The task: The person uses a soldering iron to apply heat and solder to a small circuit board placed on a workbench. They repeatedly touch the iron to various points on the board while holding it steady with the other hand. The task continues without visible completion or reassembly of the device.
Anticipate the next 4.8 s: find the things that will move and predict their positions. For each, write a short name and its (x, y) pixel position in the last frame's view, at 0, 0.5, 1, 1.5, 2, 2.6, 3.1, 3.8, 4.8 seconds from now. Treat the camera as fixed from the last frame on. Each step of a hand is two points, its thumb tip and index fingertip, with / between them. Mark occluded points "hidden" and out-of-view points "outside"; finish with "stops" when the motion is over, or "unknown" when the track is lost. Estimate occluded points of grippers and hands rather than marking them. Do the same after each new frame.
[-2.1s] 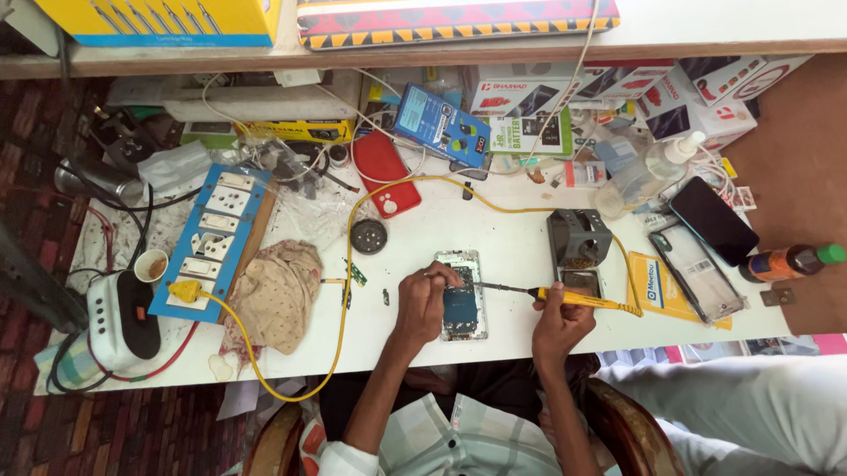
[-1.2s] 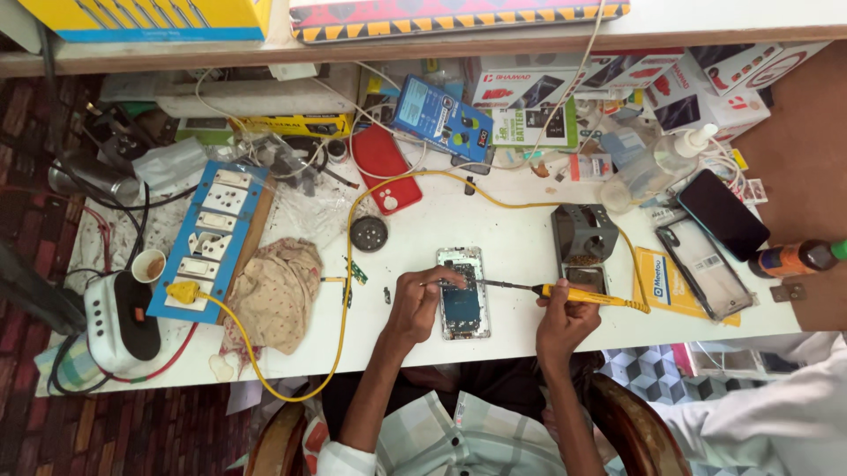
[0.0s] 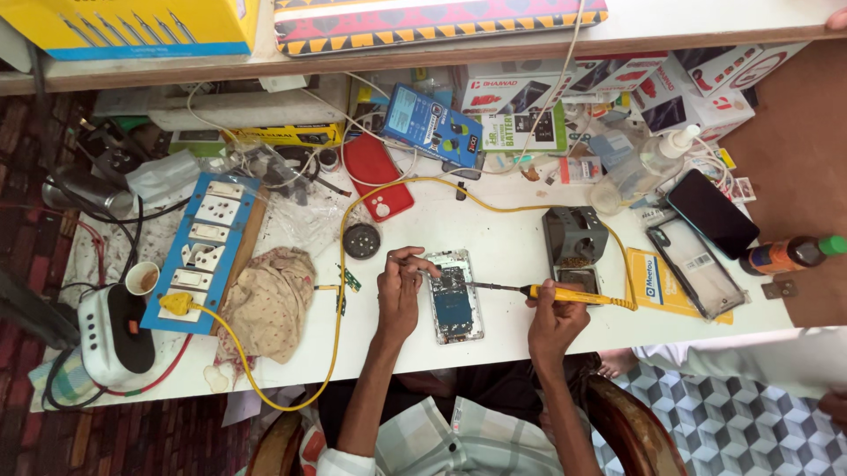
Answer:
left hand: (410, 259)/(422, 254) (418, 267)/(436, 269) (430, 262)/(447, 266) (432, 267)/(452, 269) (426, 268)/(449, 270) stops

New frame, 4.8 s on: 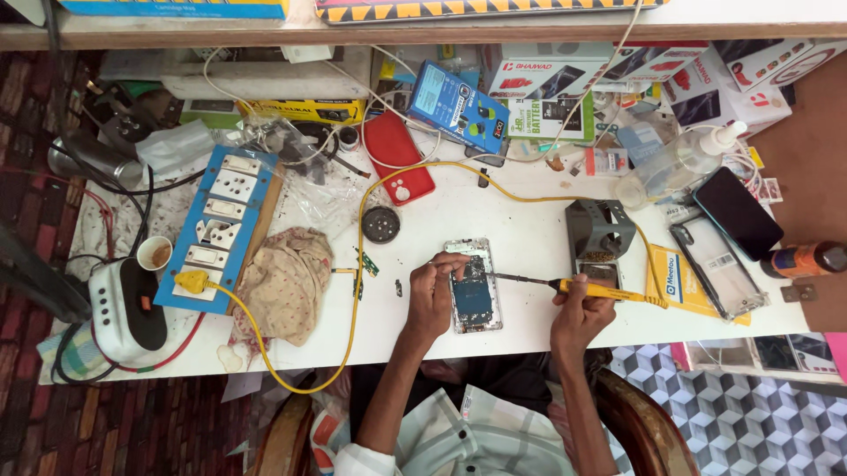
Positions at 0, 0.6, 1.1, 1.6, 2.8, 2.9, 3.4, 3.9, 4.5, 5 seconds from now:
right hand: (581, 275)/(577, 286) (585, 278)/(579, 285) (585, 276)/(579, 284) (586, 278)/(578, 284) (576, 278)/(578, 280) (575, 275)/(574, 282) (568, 287)/(572, 280) (571, 279)/(572, 286) (585, 282)/(582, 284) (578, 280)/(576, 283)

